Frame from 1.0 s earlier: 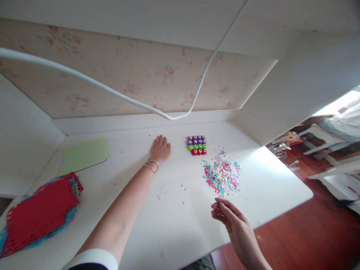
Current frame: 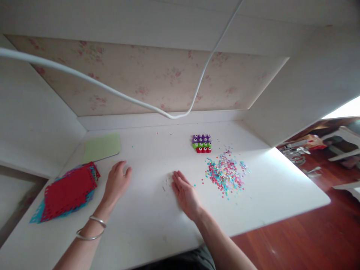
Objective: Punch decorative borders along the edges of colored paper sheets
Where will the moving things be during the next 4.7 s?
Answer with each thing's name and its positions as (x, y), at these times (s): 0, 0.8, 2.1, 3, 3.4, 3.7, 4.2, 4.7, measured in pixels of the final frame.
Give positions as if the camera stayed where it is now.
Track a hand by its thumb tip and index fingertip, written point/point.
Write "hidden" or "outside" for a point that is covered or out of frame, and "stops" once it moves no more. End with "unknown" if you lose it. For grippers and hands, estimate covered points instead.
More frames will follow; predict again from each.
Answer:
left hand: (131, 167)/(128, 162) (121, 174)/(116, 168) (183, 161)/(187, 160) (189, 148)/(187, 141) (195, 168)/(197, 162) (186, 171)/(184, 161) (167, 160)/(170, 155) (124, 154)/(121, 149)
right hand: (180, 179)/(179, 172) (181, 193)/(177, 191) (203, 199)/(199, 196) (195, 197)/(191, 196) (195, 199)/(190, 198) (194, 200)/(189, 199) (207, 191)/(203, 188) (197, 141)/(202, 134)

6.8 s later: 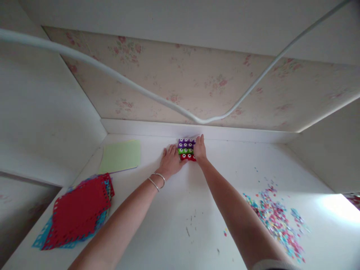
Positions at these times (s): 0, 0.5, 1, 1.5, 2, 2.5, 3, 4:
stack of plain colored paper squares: (121, 156) (121, 156) (121, 156) (121, 156) (121, 156) (119, 153) (130, 164) (156, 190)
left hand: (188, 160)/(181, 146) (185, 157)/(178, 144) (185, 159)/(177, 147) (186, 155)/(176, 146) (143, 160)/(139, 152) (135, 164)/(132, 154) unknown

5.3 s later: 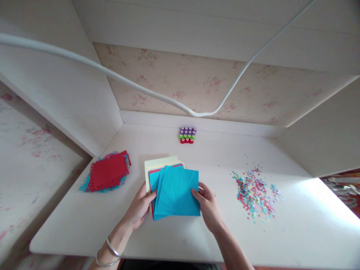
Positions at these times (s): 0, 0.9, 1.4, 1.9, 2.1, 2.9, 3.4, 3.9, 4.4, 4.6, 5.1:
stack of plain colored paper squares: (173, 190) (173, 191) (171, 190) (170, 191) (171, 194) (173, 192) (176, 192) (168, 180) (171, 188) (173, 190) (171, 180)
single lavender paper sheet: hidden (155, 196) (154, 197) (153, 197) (153, 199) (157, 199) (159, 201) (149, 194) (167, 192) (171, 195) (171, 185)
left hand: (160, 188)/(157, 176) (155, 183)/(157, 180) (155, 186)/(153, 179) (151, 186)/(152, 183) (155, 189)/(154, 181) (159, 191)/(156, 182) (153, 195)/(151, 182) (138, 188)/(135, 181) (157, 187)/(153, 183) (159, 186)/(154, 178) (162, 182)/(156, 170)
right hand: (192, 188)/(191, 183) (195, 190)/(192, 185) (196, 188)/(195, 185) (193, 190)/(190, 184) (192, 190)/(190, 184) (198, 186)/(198, 181) (206, 187)/(206, 182) (214, 185)/(214, 180) (194, 186)/(190, 180) (186, 186)/(184, 180) (182, 181)/(183, 176)

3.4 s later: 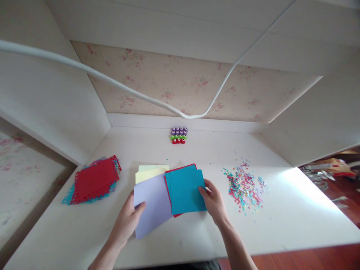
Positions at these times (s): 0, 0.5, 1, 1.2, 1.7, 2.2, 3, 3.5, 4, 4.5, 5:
small red craft punch: (183, 141) (183, 141) (183, 141) (183, 141) (183, 141) (183, 141) (183, 141) (183, 141) (183, 141) (183, 141) (194, 156)
stack of plain colored paper squares: (170, 194) (161, 182) (165, 190) (166, 193) (164, 182) (163, 182) (150, 185) (144, 164) stops
single lavender paper sheet: (152, 205) (142, 199) (160, 195) (164, 197) (164, 188) (162, 184) (175, 180) (197, 192) (194, 201) (183, 201) (183, 201)
left hand: (146, 199)/(143, 187) (130, 195)/(126, 187) (150, 191)/(146, 187) (152, 190)/(146, 183) (154, 186)/(148, 173) (152, 186)/(152, 179) (143, 176)/(143, 180) (135, 153)/(131, 149) (189, 193)/(189, 184) (177, 192)/(184, 189) (187, 186)/(185, 176)
right hand: (199, 186)/(199, 181) (206, 183)/(207, 178) (187, 186)/(183, 180) (179, 187)/(177, 181) (175, 182)/(176, 178) (172, 179)/(170, 176) (187, 175)/(185, 179) (208, 180)/(208, 172) (198, 178)/(197, 170) (186, 146)/(181, 139) (195, 157)/(195, 153)

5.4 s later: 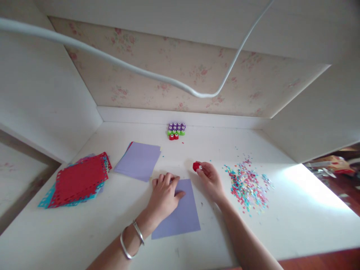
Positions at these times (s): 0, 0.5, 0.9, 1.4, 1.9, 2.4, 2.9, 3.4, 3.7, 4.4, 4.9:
small red craft punch: (197, 167) (195, 170) (195, 174) (193, 183) (192, 182) (190, 184) (189, 184) (188, 185) (186, 188) (187, 192) (187, 194)
single lavender paper sheet: (177, 208) (176, 209) (173, 212) (170, 210) (169, 215) (175, 218) (179, 223) (178, 225) (179, 226) (174, 228) (166, 223)
left hand: (182, 192)/(181, 178) (180, 192)/(182, 179) (177, 192)/(180, 178) (178, 191)/(181, 180) (176, 194)/(178, 181) (177, 190)/(181, 181) (180, 188)/(184, 184) (180, 188)/(184, 184) (181, 188)/(184, 183) (180, 203)/(179, 191) (179, 203)/(181, 195)
right hand: (198, 169)/(198, 165) (195, 171)/(195, 167) (195, 174)/(196, 171) (193, 184)/(188, 184) (193, 182)/(189, 181) (191, 183)/(187, 182) (190, 184)/(186, 182) (189, 186)/(184, 184) (187, 188)/(183, 186) (188, 189)/(185, 190) (188, 195)/(184, 192)

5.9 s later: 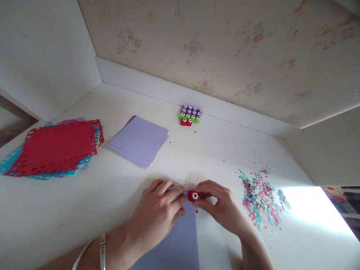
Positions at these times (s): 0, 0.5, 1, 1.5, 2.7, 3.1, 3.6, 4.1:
small red craft punch: (193, 196) (193, 195) (193, 195) (191, 196) (194, 197) (196, 199) (197, 202) (191, 210)
single lavender paper sheet: (169, 233) (169, 232) (168, 236) (166, 234) (169, 241) (164, 237) (162, 236) (167, 258)
left hand: (186, 211)/(190, 199) (186, 211)/(190, 200) (186, 211)/(191, 199) (185, 211)/(187, 202) (191, 207)/(198, 194) (181, 211)/(185, 195) (182, 208)/(188, 196) (183, 208)/(186, 212)
right hand: (195, 202)/(193, 196) (194, 201)/(193, 195) (202, 187)/(209, 202) (189, 192)/(216, 195) (192, 195)/(203, 204) (193, 197)/(217, 203) (198, 208)/(193, 202) (195, 213)/(185, 207)

